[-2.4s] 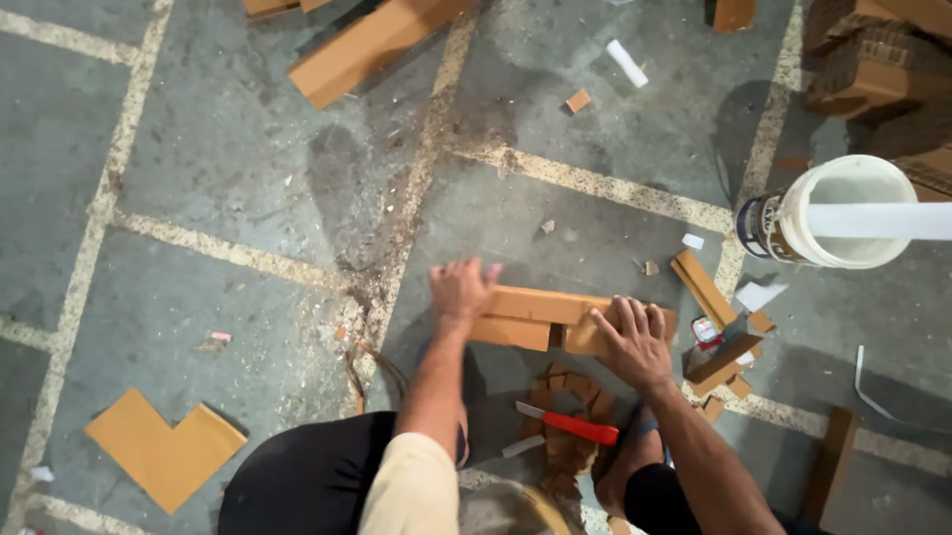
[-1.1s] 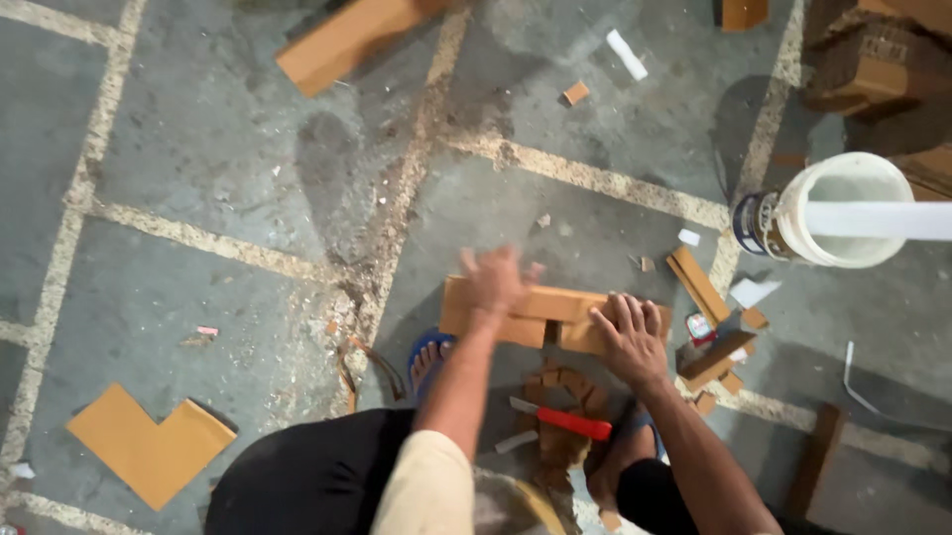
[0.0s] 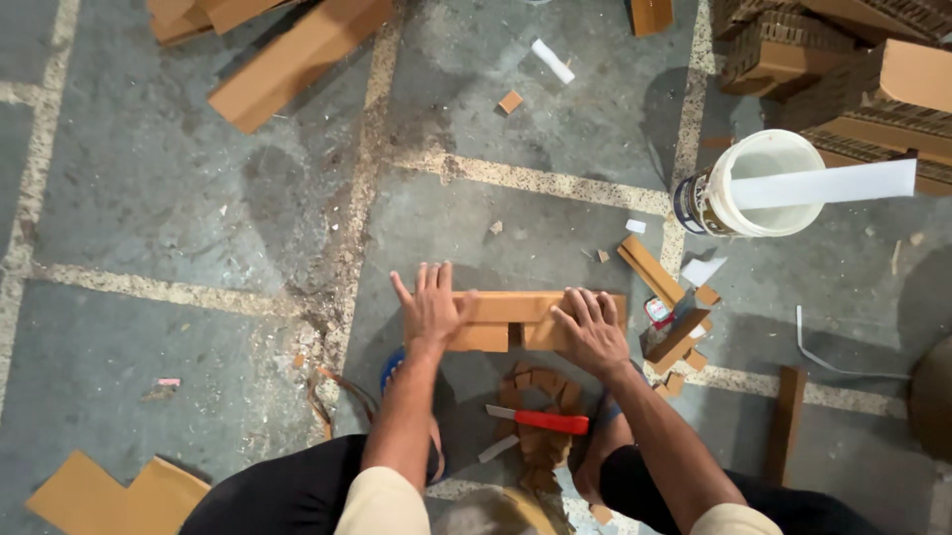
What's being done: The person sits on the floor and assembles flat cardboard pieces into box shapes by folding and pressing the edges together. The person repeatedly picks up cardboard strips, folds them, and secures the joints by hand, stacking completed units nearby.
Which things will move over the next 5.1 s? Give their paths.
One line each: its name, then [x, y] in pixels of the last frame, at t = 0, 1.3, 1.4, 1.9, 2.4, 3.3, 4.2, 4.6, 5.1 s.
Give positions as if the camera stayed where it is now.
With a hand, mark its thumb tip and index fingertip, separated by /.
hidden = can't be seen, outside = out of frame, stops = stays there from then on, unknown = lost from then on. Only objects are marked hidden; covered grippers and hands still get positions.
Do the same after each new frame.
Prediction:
left hand: [485, 294]/[455, 259] [490, 347]/[511, 299] [491, 347]/[514, 299] [493, 347]/[511, 296] [503, 337]/[520, 295] [492, 344]/[512, 300] [420, 306]/[420, 300] [430, 300]/[421, 297] [527, 304]/[519, 290]
right hand: [559, 352]/[554, 307] [587, 274]/[602, 259] [604, 280]/[625, 260] [552, 335]/[581, 296] [510, 336]/[534, 298] [582, 276]/[591, 273] [673, 299]/[651, 293] [657, 319]/[662, 312] [531, 304]/[540, 285]

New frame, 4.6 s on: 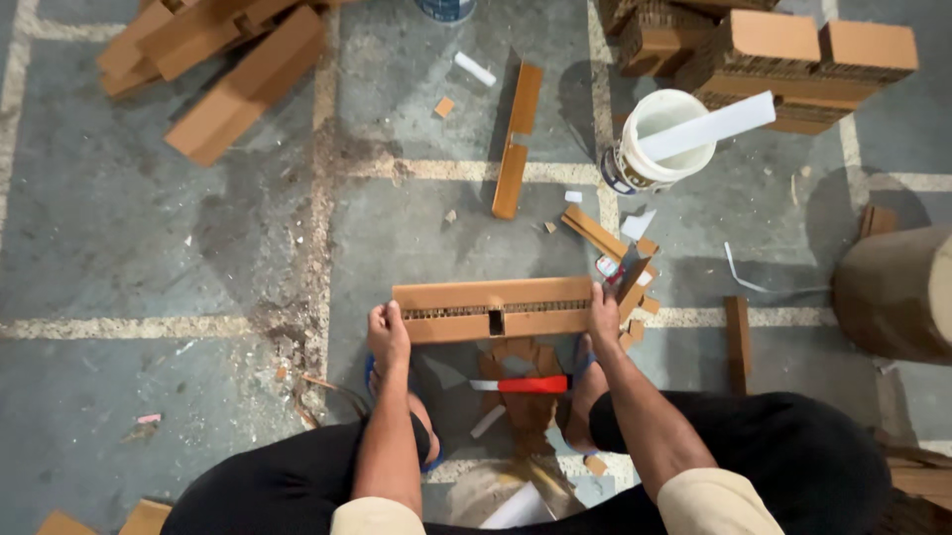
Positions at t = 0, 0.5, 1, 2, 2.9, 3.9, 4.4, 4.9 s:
left hand: [394, 303]/[385, 305] [484, 290]/[474, 280] [483, 285]/[472, 277] [449, 289]/[436, 283] [451, 292]/[435, 286] [523, 295]/[501, 279] [433, 294]/[417, 293] [443, 292]/[430, 289]
right hand: [598, 278]/[602, 275] [486, 289]/[492, 271] [486, 288]/[493, 271] [546, 294]/[566, 265] [585, 276]/[604, 267] [527, 294]/[529, 275] [527, 293]/[530, 277] [538, 282]/[543, 281]

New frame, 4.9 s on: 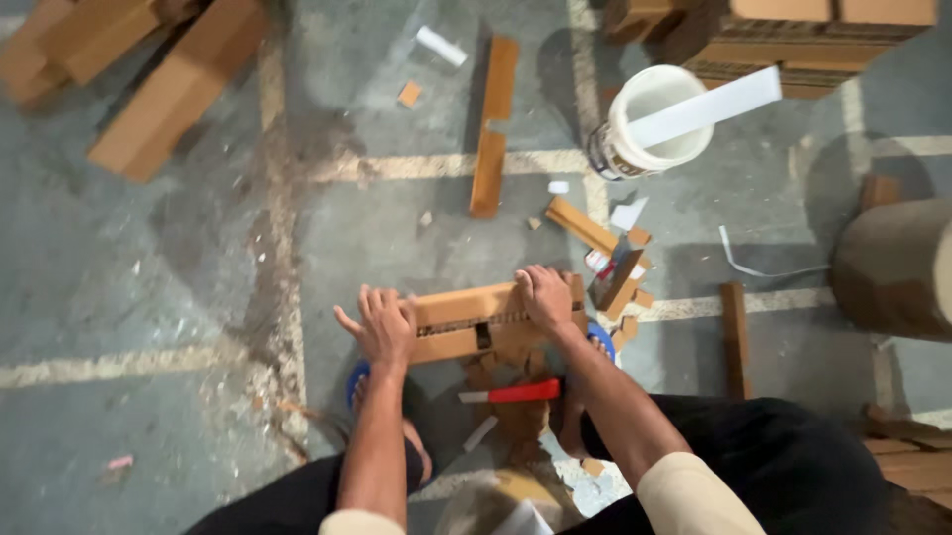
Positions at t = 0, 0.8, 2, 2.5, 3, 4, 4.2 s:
notched honeycomb cardboard block: [479, 320] [480, 321] [469, 301] [459, 255] [474, 279] [469, 306] [469, 305]
notched cardboard angle strip: [495, 126] [495, 126] [495, 126] [495, 126] [495, 126] [495, 126] [482, 97]
left hand: [416, 292]/[401, 289] [448, 278]/[440, 284] [344, 309]/[353, 324] [379, 291]/[348, 282] [444, 299]/[455, 251] [443, 280]/[411, 253] [440, 278]/[411, 253]
right hand: [519, 273]/[525, 269] [529, 263]/[535, 268] [572, 259]/[577, 282] [560, 254]/[578, 243] [503, 307]/[499, 248] [499, 225]/[511, 207] [472, 186]/[502, 174]

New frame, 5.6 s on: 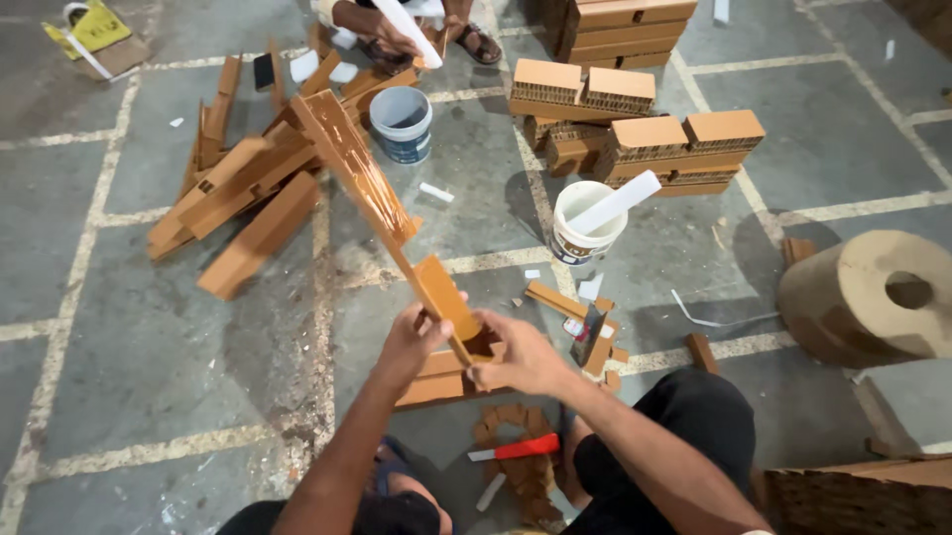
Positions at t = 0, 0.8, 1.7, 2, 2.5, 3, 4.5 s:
notched cardboard angle strip: [402, 245] [373, 297] hidden hidden [392, 307] [385, 341] [447, 351]
left hand: [450, 326]/[450, 292] [468, 374]/[454, 341] unknown
right hand: [471, 372]/[461, 323] [472, 401]/[464, 352] unknown

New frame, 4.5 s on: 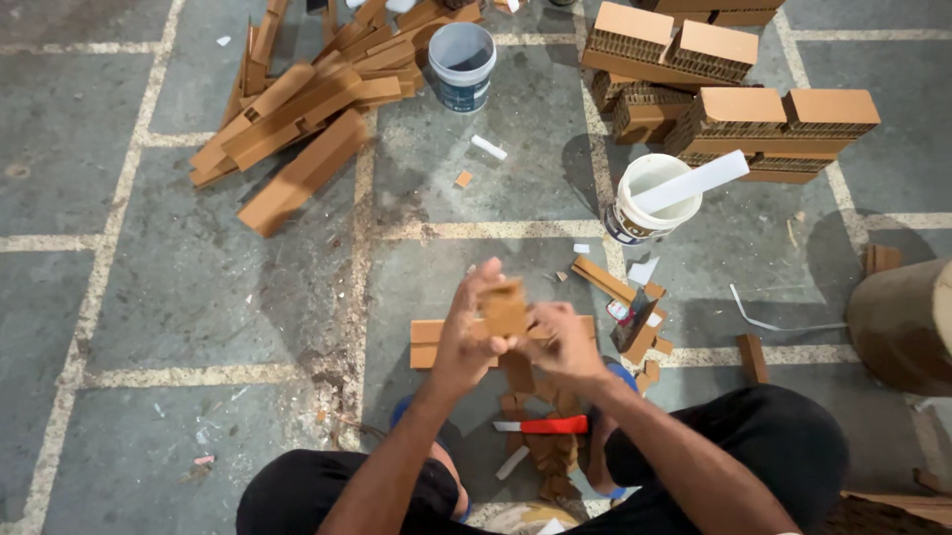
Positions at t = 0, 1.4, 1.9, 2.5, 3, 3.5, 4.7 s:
notched honeycomb cardboard block: [503, 343] [503, 343] [503, 343] [503, 343] [503, 343] [516, 335] [518, 329]
notched cardboard angle strip: [506, 320] [443, 247] [426, 294] [490, 340] [510, 354] [510, 351] [513, 343]
left hand: [511, 331]/[496, 286] [497, 308]/[486, 295] [386, 265]/[379, 246] [443, 320]/[441, 326] [452, 352]/[466, 362] [459, 352]/[433, 370] [440, 349]/[413, 337]
right hand: [510, 343]/[516, 327] [515, 346]/[520, 335] [538, 356]/[521, 319] [533, 365]/[527, 335] [546, 366]/[535, 340] [529, 364]/[527, 306] [587, 342]/[602, 330]

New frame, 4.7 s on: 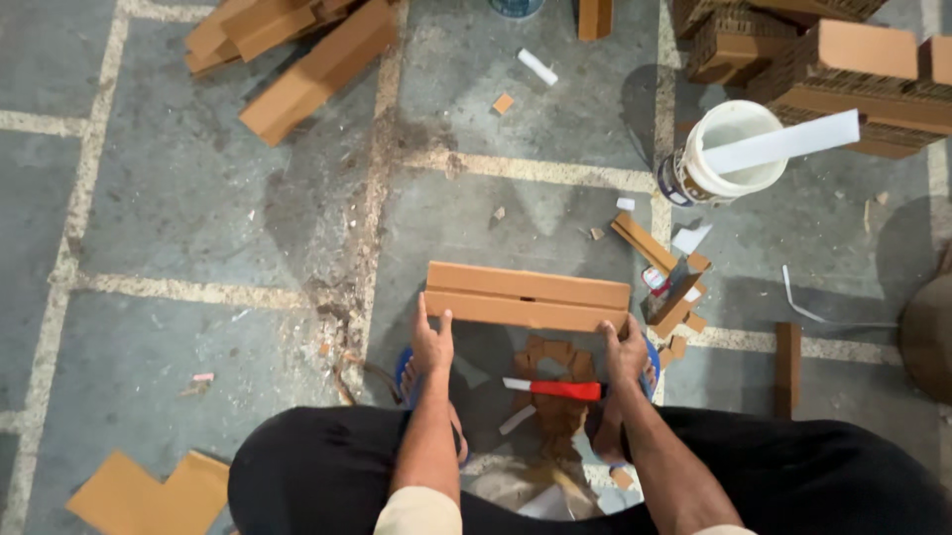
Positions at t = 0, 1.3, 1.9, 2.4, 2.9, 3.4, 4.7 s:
notched honeycomb cardboard block: [528, 290] [529, 304] [510, 318] [517, 312] stops
notched cardboard angle strip: [527, 314] [526, 315] [516, 331] [520, 322] stops
left hand: [449, 310]/[420, 293] [489, 332]/[502, 271] [486, 342]/[492, 283] [495, 342]/[492, 281] [496, 342]/[490, 280] [507, 342]/[490, 287] [503, 341]/[506, 285]
right hand: [606, 322]/[623, 311] [554, 344]/[565, 278] [551, 347]/[558, 280] [558, 342]/[564, 278] [566, 338]/[572, 275] [551, 345]/[553, 281] [546, 341]/[554, 278]

